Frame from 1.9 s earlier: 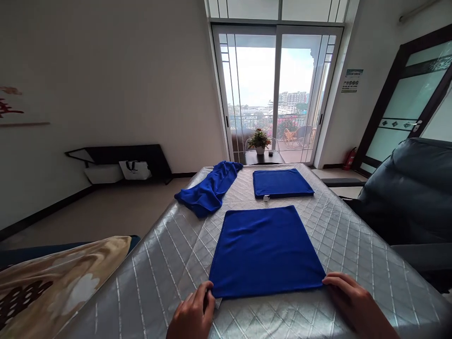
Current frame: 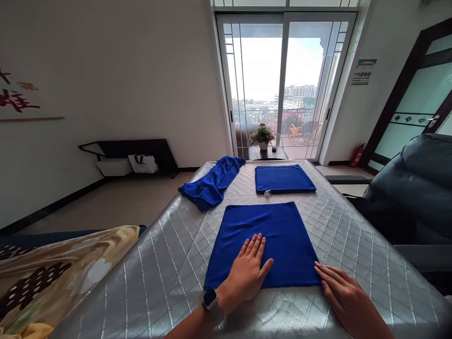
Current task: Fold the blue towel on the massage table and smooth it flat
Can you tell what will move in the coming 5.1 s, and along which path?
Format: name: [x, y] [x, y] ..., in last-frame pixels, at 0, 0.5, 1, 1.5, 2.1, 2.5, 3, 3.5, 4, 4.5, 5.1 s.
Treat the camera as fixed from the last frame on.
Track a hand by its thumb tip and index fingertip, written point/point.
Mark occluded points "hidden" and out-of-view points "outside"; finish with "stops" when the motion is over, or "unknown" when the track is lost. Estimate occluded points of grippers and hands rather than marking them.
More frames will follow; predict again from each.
left hand: [270, 262]/[266, 239] [227, 265]/[221, 245] [226, 263]/[220, 246] [225, 262]/[220, 249] [286, 242]/[279, 224] [262, 235]/[255, 220] [238, 230]/[230, 218] [237, 230]/[228, 218] [244, 231]/[237, 218] [292, 217]/[286, 207] [242, 213]/[238, 204]
right hand: [322, 286]/[312, 269] [318, 271]/[309, 261] [289, 230]/[292, 217] [292, 230]/[294, 217] [294, 228]/[296, 215] [293, 228]/[296, 216] [293, 227]/[296, 215] [286, 215]/[290, 205] stops

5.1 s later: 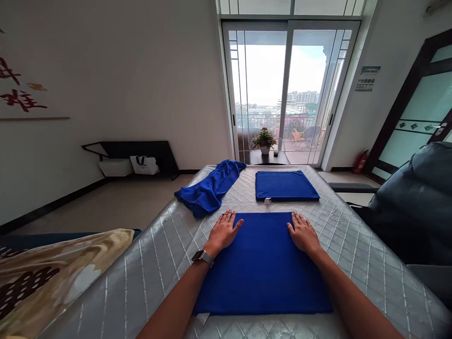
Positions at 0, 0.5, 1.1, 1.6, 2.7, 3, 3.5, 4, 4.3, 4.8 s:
left hand: [240, 222]/[236, 212] [235, 221]/[230, 211] [235, 221]/[230, 212] [235, 220]/[232, 211] [235, 223]/[235, 214] [235, 224]/[234, 214] [236, 225]/[234, 213] [257, 222]/[249, 211] [298, 227]/[291, 216] [252, 224]/[246, 213]

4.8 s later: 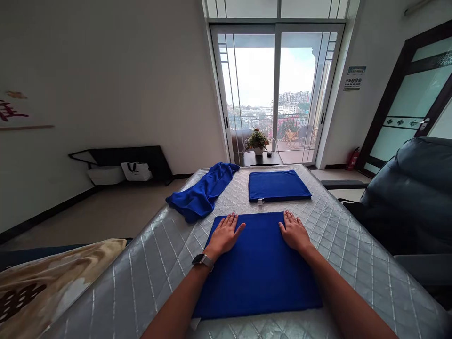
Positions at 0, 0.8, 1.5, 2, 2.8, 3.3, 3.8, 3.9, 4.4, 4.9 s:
left hand: [245, 226]/[239, 216] [237, 227]/[231, 216] [237, 227]/[230, 216] [252, 222]/[243, 213] [241, 230]/[233, 219] [236, 231]/[227, 219] [235, 230]/[227, 219] [235, 230]/[227, 219] [228, 229]/[221, 218] [241, 226]/[229, 216]

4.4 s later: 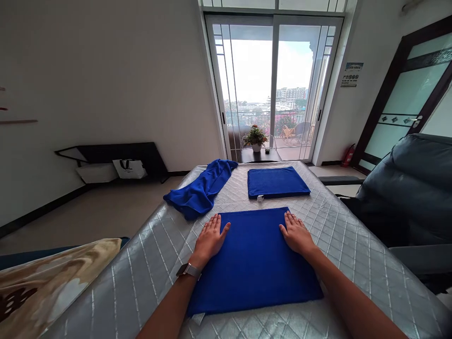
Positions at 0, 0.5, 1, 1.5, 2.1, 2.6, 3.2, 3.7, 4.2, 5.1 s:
left hand: [229, 225]/[221, 215] [242, 222]/[229, 213] [276, 233]/[269, 219] [236, 232]/[227, 220] stops

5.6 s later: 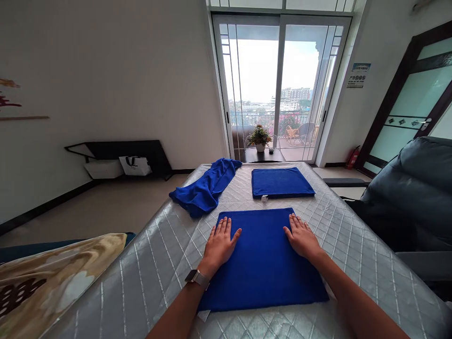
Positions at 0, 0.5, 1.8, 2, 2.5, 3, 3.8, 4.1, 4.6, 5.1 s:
left hand: [240, 230]/[230, 219] [240, 231]/[230, 218] [238, 235]/[228, 222] [239, 235]/[229, 222] [239, 234]/[230, 222] [239, 235]/[229, 222] [298, 251]/[293, 232] [286, 250]/[280, 231] [235, 254]/[229, 235] [236, 254]/[228, 235]
right hand: [285, 228]/[290, 216] [284, 228]/[291, 216] [285, 228]/[291, 216] [285, 229]/[291, 217] [287, 230]/[292, 217] [292, 244]/[295, 228] [292, 244]/[292, 228] [291, 242]/[294, 227] [292, 243]/[295, 227] [296, 255]/[297, 237]

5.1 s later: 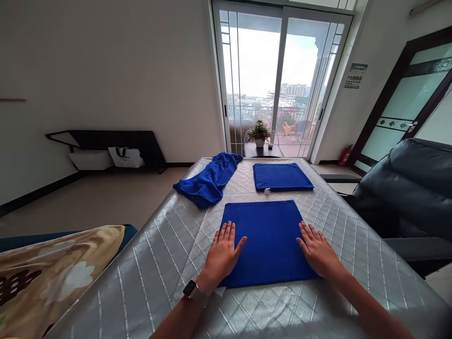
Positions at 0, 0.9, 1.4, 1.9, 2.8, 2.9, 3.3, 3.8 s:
left hand: [245, 240]/[235, 224] [281, 254]/[272, 231] [281, 260]/[276, 236] [241, 263]/[234, 239] [240, 262]/[232, 238] [240, 262]/[233, 239] [255, 258]/[244, 236] [288, 253]/[280, 232]
right hand: [298, 240]/[299, 225] [301, 255]/[302, 237] stops

